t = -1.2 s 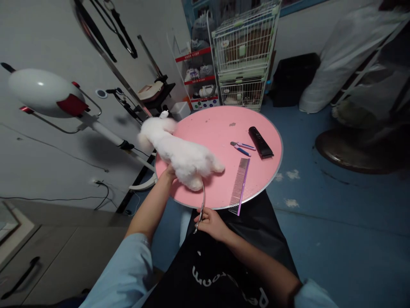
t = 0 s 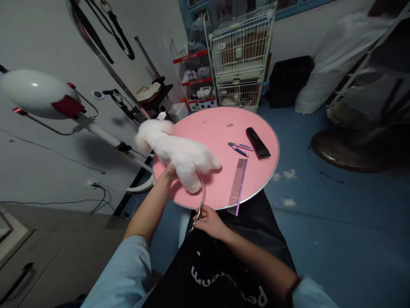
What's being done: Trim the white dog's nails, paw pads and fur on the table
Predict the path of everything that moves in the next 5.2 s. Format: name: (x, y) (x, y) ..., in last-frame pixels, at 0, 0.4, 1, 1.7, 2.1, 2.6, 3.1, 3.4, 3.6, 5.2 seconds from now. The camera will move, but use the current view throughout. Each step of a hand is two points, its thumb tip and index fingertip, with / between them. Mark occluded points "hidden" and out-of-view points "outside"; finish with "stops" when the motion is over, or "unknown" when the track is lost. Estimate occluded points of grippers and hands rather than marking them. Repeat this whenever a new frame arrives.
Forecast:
curved silver grooming scissors: (201, 208) (195, 207) (196, 207) (203, 206) (197, 192) (199, 195) (197, 199) (200, 202) (200, 201) (209, 200)
left hand: (184, 154)/(185, 156) (184, 155)/(185, 157) (183, 156)/(184, 158) (170, 155)/(175, 151) unknown
right hand: (194, 225)/(196, 213) (183, 223)/(189, 213) (185, 226)/(192, 214) (216, 219)/(203, 215) (213, 197)/(200, 203) (211, 205)/(199, 206) (210, 210)/(199, 209) (211, 212)/(201, 210) (212, 212)/(202, 210) (223, 208)/(213, 209)

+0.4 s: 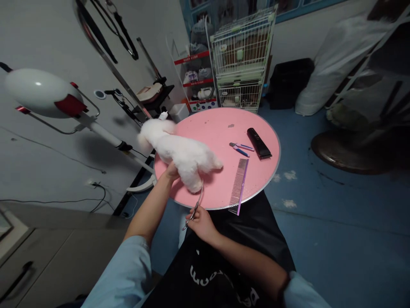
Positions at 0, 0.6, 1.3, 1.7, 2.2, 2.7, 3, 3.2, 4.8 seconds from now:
curved silver grooming scissors: (197, 206) (198, 207) (205, 205) (199, 191) (201, 194) (199, 198) (201, 201) (201, 201) (210, 200)
left hand: (186, 154)/(187, 157) (185, 155)/(186, 157) (172, 154)/(177, 150) unknown
right hand: (184, 222)/(190, 212) (187, 225)/(193, 213) (218, 218)/(205, 214) (214, 196)/(201, 202) (213, 204)/(200, 205) (211, 210)/(200, 208) (213, 211)/(203, 210) (213, 212)/(203, 210) (225, 207)/(214, 209)

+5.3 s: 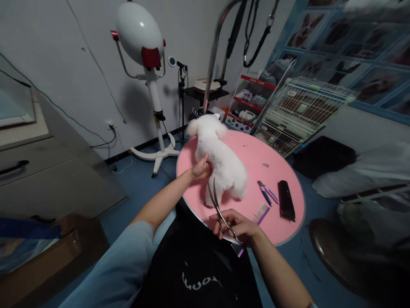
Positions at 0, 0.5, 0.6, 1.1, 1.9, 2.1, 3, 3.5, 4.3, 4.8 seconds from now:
curved silver grooming scissors: (218, 210) (216, 206) (216, 205) (213, 207) (208, 212) (208, 212) (207, 218) (209, 222) (225, 228) (229, 226)
right hand: (228, 237)/(211, 220) (223, 229)/(208, 212) (223, 229)/(207, 211) (216, 230)/(204, 211) (208, 233)/(199, 217) (207, 235)/(199, 220) (207, 240)/(202, 226) (212, 244)/(205, 231) (245, 252)/(235, 244) (251, 242)/(245, 242)

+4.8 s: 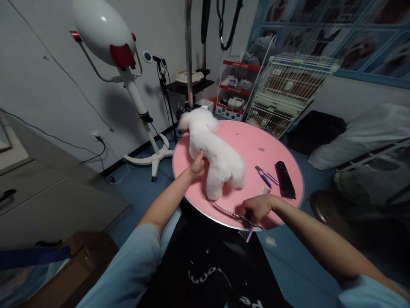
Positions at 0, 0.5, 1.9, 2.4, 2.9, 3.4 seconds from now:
curved silver grooming scissors: (233, 215) (231, 214) (244, 216) (288, 252) (243, 222) (256, 220)
purple metal comb: (252, 222) (252, 222) (252, 222) (268, 231) (236, 213) (249, 197)
small fluffy white dog: (214, 152) (213, 152) (212, 153) (210, 154) (207, 155) (203, 156)
left hand: (202, 151)/(218, 151) (203, 151)/(219, 152) (205, 152)/(214, 159) (202, 167)/(208, 156) unknown
right hand: (257, 226)/(251, 227) (250, 228)/(244, 228) (249, 224)/(257, 227) (266, 241)/(263, 250) (232, 217)/(230, 223) (238, 210)/(235, 214)

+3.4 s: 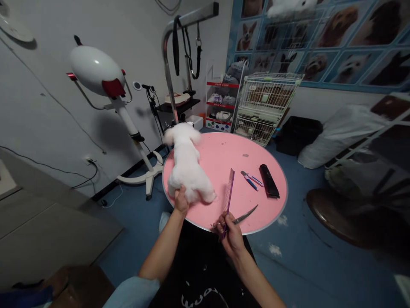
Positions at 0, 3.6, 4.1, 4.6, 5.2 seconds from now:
curved silver grooming scissors: (239, 220) (206, 139) (221, 164) (202, 142) (178, 138)
purple metal comb: (228, 198) (197, 144) (218, 166) stops
small fluffy white dog: (186, 166) (184, 141) (184, 153) (184, 163) (177, 149)
right hand: (221, 213)/(220, 218) (198, 138)/(200, 144) (219, 165)/(220, 170) (194, 145)/(195, 149) (178, 135)/(175, 135)

